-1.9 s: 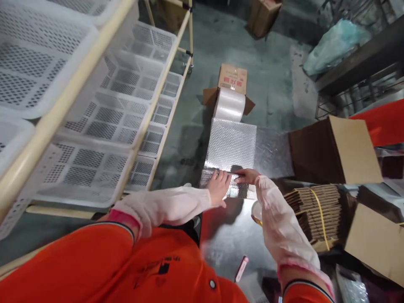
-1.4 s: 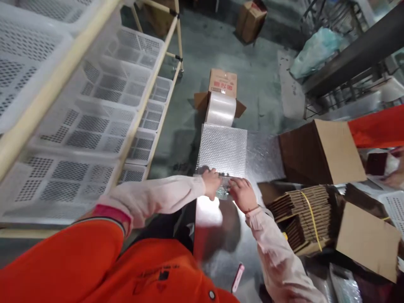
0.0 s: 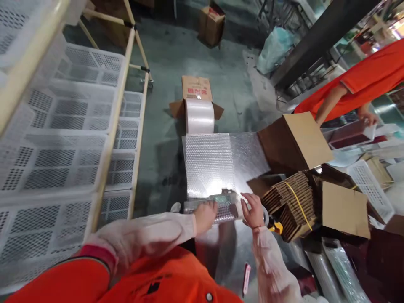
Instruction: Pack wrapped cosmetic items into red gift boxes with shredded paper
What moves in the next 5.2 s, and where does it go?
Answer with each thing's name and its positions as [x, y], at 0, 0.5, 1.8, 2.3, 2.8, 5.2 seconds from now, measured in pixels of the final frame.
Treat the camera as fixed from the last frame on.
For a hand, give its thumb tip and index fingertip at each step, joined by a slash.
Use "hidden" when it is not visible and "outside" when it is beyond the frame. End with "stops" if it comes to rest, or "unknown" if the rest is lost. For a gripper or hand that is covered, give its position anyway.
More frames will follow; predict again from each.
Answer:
bubble-wrapped cosmetic item: [216, 209] [211, 177] [212, 195] [212, 195] [212, 195] [231, 243]
bubble wrap sheet from roll: [210, 165] [211, 153] [213, 167] [214, 151] [208, 157] [205, 155]
pink utility knife: [246, 279] [246, 279] hidden hidden [181, 167] [214, 160]
left hand: [212, 221]/[215, 205] [213, 177]/[210, 171] [234, 237]/[239, 232] [228, 173]/[228, 173] [177, 168]/[180, 170] [208, 162]/[210, 155]

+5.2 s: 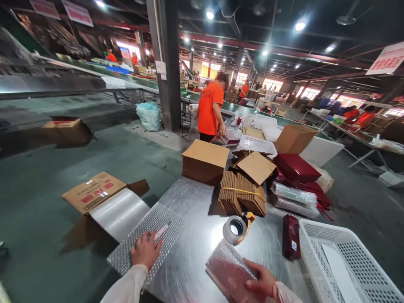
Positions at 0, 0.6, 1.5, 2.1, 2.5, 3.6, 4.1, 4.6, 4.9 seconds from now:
bubble-wrapped cosmetic item: [234, 274] [257, 278] [254, 274] [257, 281] [266, 273] [246, 273] [244, 273] [251, 279] [259, 288]
bubble wrap sheet from roll: [146, 240] [145, 242] [153, 247] stops
yellow tape dispenser: [238, 227] [238, 227] [254, 232] [287, 295] outside outside outside outside [294, 285]
left hand: [157, 240]/[154, 232] [162, 238]/[155, 229] [249, 234]/[245, 219] [276, 289]/[265, 263] outside outside/[256, 280] outside/[257, 285] outside/[264, 276] [281, 295]/[267, 257]
right hand: [245, 285]/[237, 263] [269, 293]/[263, 272] [270, 302]/[261, 279] [264, 298]/[266, 268] [270, 279]/[275, 266] [264, 284]/[263, 285] [262, 285]/[264, 291] [261, 294]/[264, 281] [262, 298]/[261, 292]

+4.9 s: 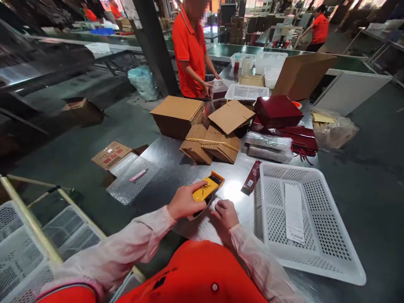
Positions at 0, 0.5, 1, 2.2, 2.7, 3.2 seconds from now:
bubble-wrapped cosmetic item: [213, 206] [209, 194] [208, 192] [211, 194] [220, 198] [247, 220]
yellow tape dispenser: [203, 194] [197, 215] [200, 211] [198, 216] [200, 209] [221, 177]
left hand: [202, 202]/[206, 183] [192, 229]/[198, 207] [200, 222]/[202, 207] [195, 227]/[201, 212] [198, 227]/[200, 216] [224, 188]/[228, 178]
right hand: [211, 211]/[213, 208] [213, 205]/[219, 189] [214, 204]/[214, 187] [207, 203]/[217, 190] [220, 191]/[222, 184] [254, 212]/[240, 215]

